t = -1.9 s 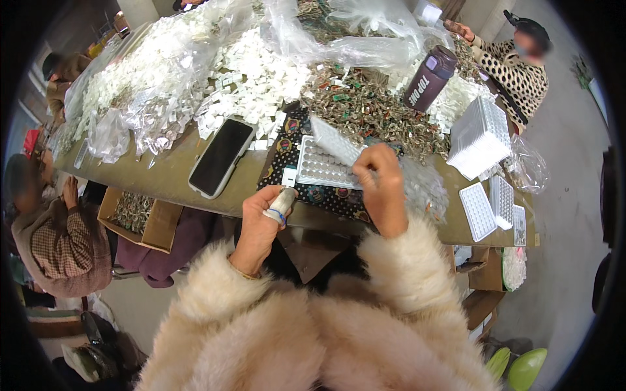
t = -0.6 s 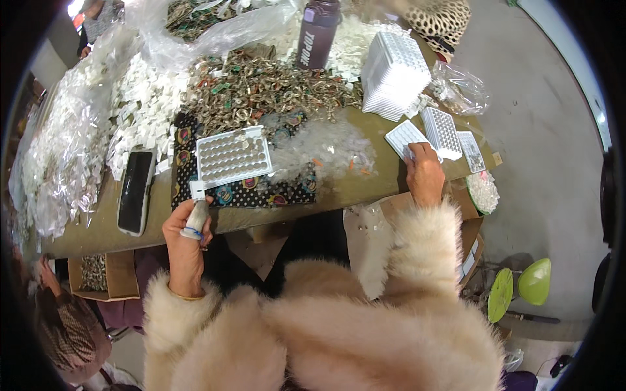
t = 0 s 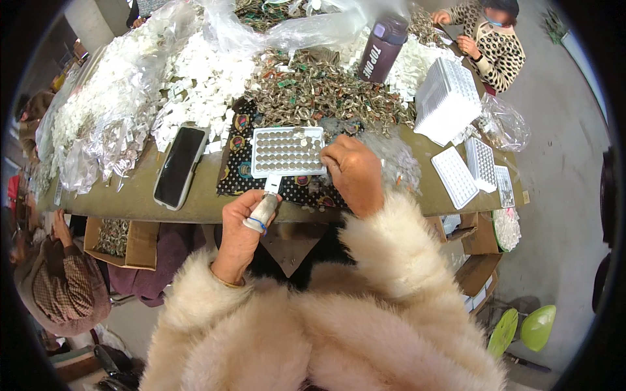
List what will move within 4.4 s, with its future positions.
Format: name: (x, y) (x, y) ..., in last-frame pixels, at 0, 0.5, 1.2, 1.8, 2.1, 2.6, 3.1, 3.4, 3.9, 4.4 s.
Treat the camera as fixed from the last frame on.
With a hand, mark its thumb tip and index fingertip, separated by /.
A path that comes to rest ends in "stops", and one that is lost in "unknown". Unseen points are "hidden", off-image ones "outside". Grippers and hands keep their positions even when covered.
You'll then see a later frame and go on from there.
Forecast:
small white plastic card: (273, 183) (281, 170) (287, 179) (303, 197) (289, 205) (315, 220) (313, 209) (318, 197) (318, 192) (315, 198)
small metal LED earring: hidden (282, 186) (279, 194) (301, 214) (285, 247) (306, 255) (302, 237) (300, 228) (296, 228) hidden
left hand: (273, 199)/(280, 200) (283, 194)/(291, 183) (287, 202)/(290, 190) (292, 213)/(303, 207) (285, 211)/(297, 204) (301, 224)/(317, 220) (308, 213)/(314, 209) (313, 200)/(320, 198) (313, 193)/(320, 190) (308, 202)/(318, 198)
right hand: (327, 160)/(326, 153) (315, 169)/(318, 163) (295, 199)/(292, 194) (305, 198)/(301, 188) (291, 224)/(293, 197) (326, 227)/(328, 212) (355, 179)/(360, 178) (349, 175)/(356, 175) (333, 191)/(324, 180) (326, 200)/(316, 184)

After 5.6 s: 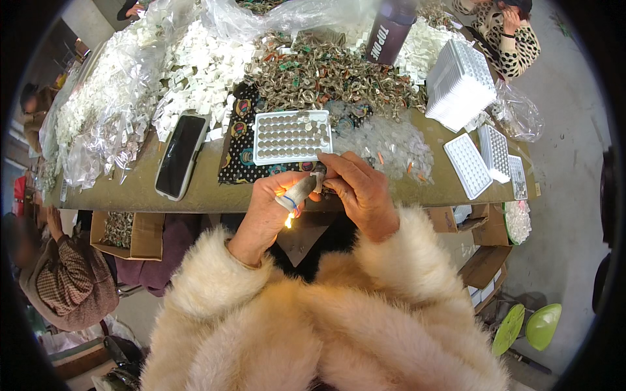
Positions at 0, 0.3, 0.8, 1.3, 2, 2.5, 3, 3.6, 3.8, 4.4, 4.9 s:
small white plastic card: (319, 181) (317, 181) (314, 178) (321, 182) (315, 183) (293, 163) (303, 176) (313, 221) (307, 238) hidden hidden
small metal LED earring: (290, 220) (287, 220) (299, 214) (305, 215) (294, 217) (283, 213) (277, 207) (280, 229) hidden hidden hidden
left hand: (310, 184)/(320, 182) (308, 184)/(318, 178) (305, 181)/(316, 169) (309, 187)/(324, 178) (300, 183)/(314, 183) (282, 168)/(297, 157) (287, 157)/(303, 147) (308, 184)/(323, 190) (323, 208)/(333, 206) (324, 219)/(335, 219) (218, 103)/(214, 95)
right hand: (328, 181)/(321, 163) (330, 182)/(323, 165) (333, 172)/(331, 167) (326, 175)/(329, 171) (325, 182)/(325, 180) (333, 145)/(327, 129) (341, 146)/(335, 116) (328, 180)/(321, 166) (333, 188)/(325, 180) (334, 184)/(330, 185) (352, 168)/(341, 166)

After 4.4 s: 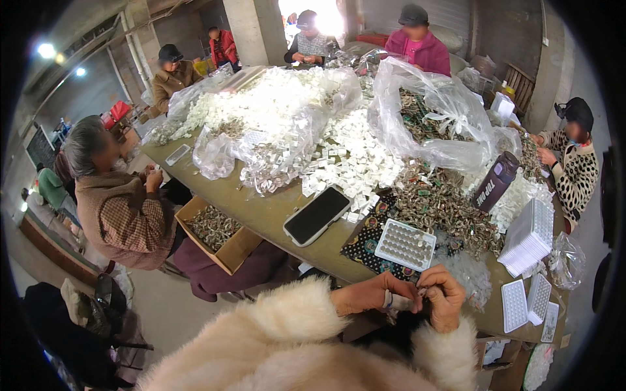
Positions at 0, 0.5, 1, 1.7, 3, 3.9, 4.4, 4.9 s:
small white plastic card: hidden hidden hidden (416, 273) (410, 275) (401, 260) (395, 261) (400, 273)
left hand: (408, 309)/(414, 312) (365, 195)/(364, 186) (351, 171)/(351, 167) (418, 277)/(424, 265) (405, 287)/(406, 282) (405, 278)/(409, 272) (405, 271)/(406, 274) (403, 278)/(410, 272)
right hand: (427, 288)/(423, 287) (441, 281)/(434, 278) (428, 277)/(423, 277) (421, 277)/(422, 278) (417, 290)/(421, 262) (416, 284)/(423, 271) (409, 287)/(412, 285) (412, 285)/(417, 286)

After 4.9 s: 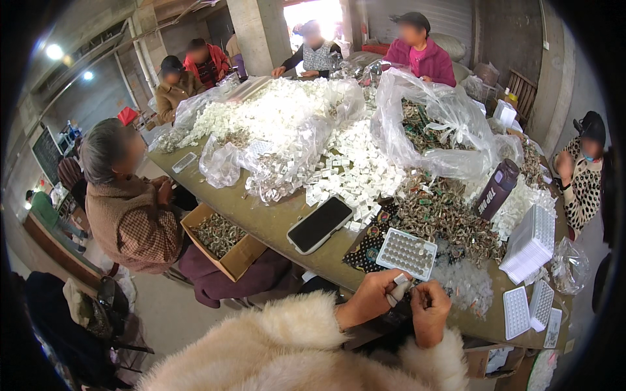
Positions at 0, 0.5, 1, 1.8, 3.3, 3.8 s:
small white plastic card: (401, 281) (399, 268) (400, 281) (395, 290) (400, 262) (406, 268)
left hand: (403, 286)/(411, 280) (402, 278)/(411, 280) (397, 285)/(405, 284) (394, 298)/(401, 289) (395, 280)/(401, 283) (401, 285)/(409, 284)
right hand: (413, 293)/(417, 293) (408, 290)/(414, 285) (397, 297)/(408, 276) (401, 298)/(398, 278) (419, 275)/(420, 272) (409, 281)/(414, 277)

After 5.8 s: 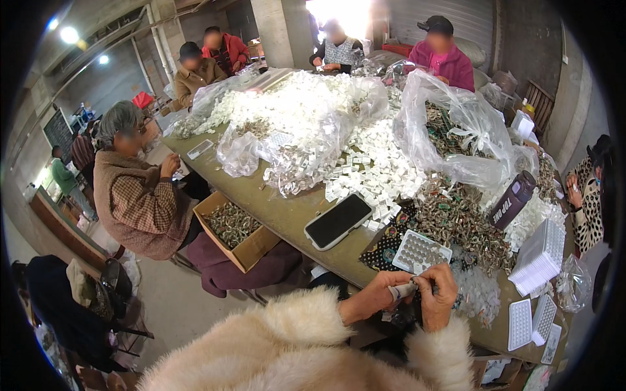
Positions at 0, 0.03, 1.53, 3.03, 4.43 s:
small white plastic card: (414, 283) (414, 283) (415, 288) (426, 298) (324, 125)
left hand: (412, 288)/(419, 290) (412, 288)/(420, 290) (406, 286)/(413, 288) (415, 300)/(425, 296) (325, 123)/(331, 130)
right hand: (417, 278)/(424, 279) (417, 278)/(424, 279) (408, 298)/(419, 284) (440, 294)/(440, 293) (432, 297)/(436, 292)

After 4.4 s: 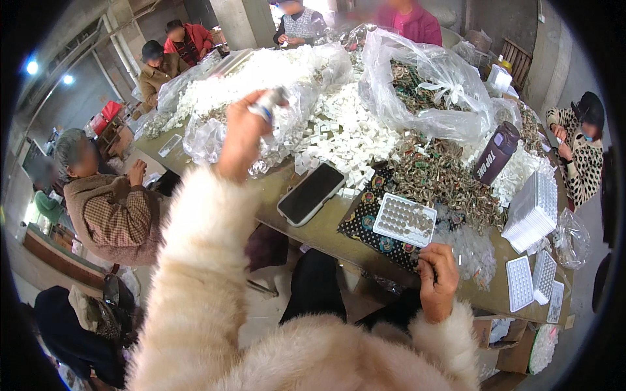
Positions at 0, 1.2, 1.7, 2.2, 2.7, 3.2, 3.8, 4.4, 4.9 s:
small white plastic card: hidden hidden (384, 223) (403, 233) (400, 236) (402, 236) (405, 234) (400, 235) (399, 235)
small metal LED earring: hidden hidden hidden hidden hidden (487, 207) (460, 206) (493, 193) (470, 204)
left hand: (278, 94)/(286, 101) (348, 179)/(350, 176) (381, 220)/(386, 216) (397, 238)/(402, 234) (401, 247)/(408, 245) (404, 249)/(410, 247) (412, 242)/(419, 244) (410, 238)/(413, 240) (419, 234)/(425, 240)
right hand: (420, 262)/(423, 257) (403, 274)/(406, 271) (404, 252)/(408, 241) (406, 254)/(413, 244) (475, 230)/(485, 232) (484, 210)/(488, 209) (461, 211)/(465, 206) (501, 196)/(498, 197) (471, 212)/(471, 203)

